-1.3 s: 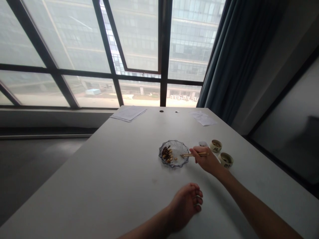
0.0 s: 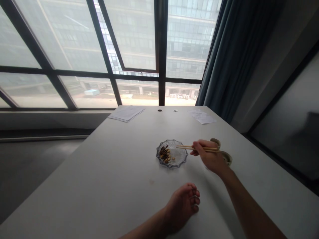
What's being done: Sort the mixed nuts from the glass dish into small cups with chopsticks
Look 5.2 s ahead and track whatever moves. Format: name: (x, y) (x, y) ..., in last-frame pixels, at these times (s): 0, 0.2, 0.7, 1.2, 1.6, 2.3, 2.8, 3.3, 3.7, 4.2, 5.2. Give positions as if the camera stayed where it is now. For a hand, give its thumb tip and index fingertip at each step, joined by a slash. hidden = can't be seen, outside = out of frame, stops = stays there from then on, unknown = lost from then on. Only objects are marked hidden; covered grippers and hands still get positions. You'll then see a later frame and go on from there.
pair of wooden chopsticks: (197, 149) (189, 148) (186, 153) (186, 153) (186, 153) (193, 148) (232, 136) (219, 134) (187, 154) (184, 156) (231, 137)
small pale nut: hidden hidden hidden hidden (173, 157) (178, 151) (214, 138) hidden hidden hidden hidden
right hand: (193, 142)/(192, 150) (183, 144)/(186, 154) (181, 149)/(184, 157) (182, 149)/(184, 155) (182, 149)/(185, 155) (188, 144)/(192, 152) (228, 129)/(229, 135) (216, 126)/(213, 133) (181, 153)/(185, 160) (179, 154)/(185, 162) (229, 128)/(229, 134)

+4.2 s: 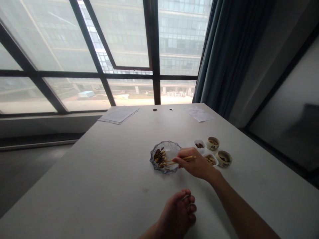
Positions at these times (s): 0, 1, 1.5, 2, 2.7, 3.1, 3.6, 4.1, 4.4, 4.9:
pair of wooden chopsticks: (180, 161) (231, 135) (215, 135) (182, 155) (182, 155) (182, 157) (233, 134) (224, 133) (183, 152) (178, 156)
right hand: (174, 159)/(181, 167) (228, 126)/(228, 132) (211, 128)/(209, 133) (178, 147)/(179, 156) (177, 151)/(181, 158) (176, 152)/(182, 161) (227, 126)/(228, 133) (220, 125)/(219, 130) (178, 149)/(180, 156) (173, 155)/(176, 161)

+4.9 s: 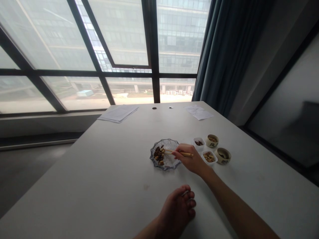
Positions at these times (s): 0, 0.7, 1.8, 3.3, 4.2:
pair of wooden chopsticks: (178, 153) (191, 147) (184, 149) (228, 140) (176, 155)
small pale nut: (163, 151) (176, 145) hidden hidden hidden
right hand: (173, 152)/(176, 159) (186, 144)/(190, 153) (179, 148)/(181, 154) (218, 134)/(220, 144) (171, 153)/(176, 162)

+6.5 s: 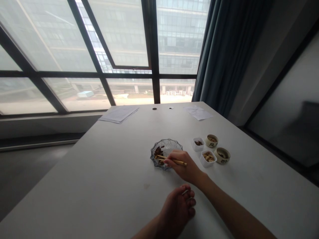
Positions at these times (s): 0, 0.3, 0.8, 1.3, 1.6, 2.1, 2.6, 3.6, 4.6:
pair of wooden chopsticks: (170, 160) (171, 160) (172, 159) (179, 151) (228, 139) (234, 141) (180, 156) (176, 157) (234, 145)
tan nut: hidden hidden (157, 158) (159, 152) (193, 139) hidden hidden hidden hidden
right hand: (166, 161)/(169, 167) (166, 160)/(169, 167) (167, 158)/(172, 166) (175, 147)/(176, 154) (217, 132)/(217, 137) (222, 135)/(222, 140) (175, 153)/(178, 162) (170, 154)/(174, 162) (224, 139)/(225, 144)

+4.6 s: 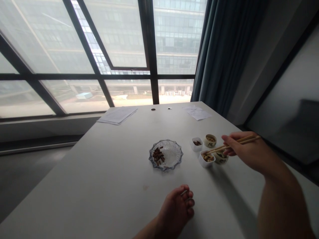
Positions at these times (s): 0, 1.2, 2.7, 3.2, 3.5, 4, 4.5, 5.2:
pair of wooden chopsticks: (231, 145) (176, 157) (240, 136) (180, 153) (177, 155) (180, 153) (179, 155) (177, 157)
right hand: (221, 139)/(222, 144) (171, 153)/(175, 163) (231, 129)/(234, 135) (176, 149)/(177, 157) (174, 152)/(175, 159) (177, 149)/(178, 155) (175, 151)/(177, 158) (174, 155)/(176, 160)

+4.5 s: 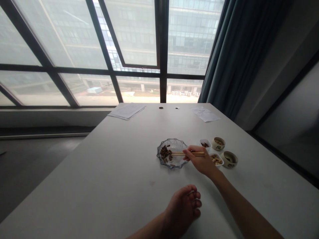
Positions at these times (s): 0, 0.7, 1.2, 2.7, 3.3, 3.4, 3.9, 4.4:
pair of wooden chopsticks: (187, 154) (186, 156) (186, 158) (184, 162) (272, 170) (279, 178) (274, 182) (265, 178)
small dark seed: hidden hidden hidden (168, 161) (226, 142) (234, 148) hidden hidden
right hand: (184, 150)/(185, 157) (183, 154)/(184, 159) (182, 154)/(183, 161) (179, 157)/(184, 169) (283, 163)/(269, 164) (291, 173)/(277, 173) (285, 177)/(273, 178) (273, 173)/(259, 172)

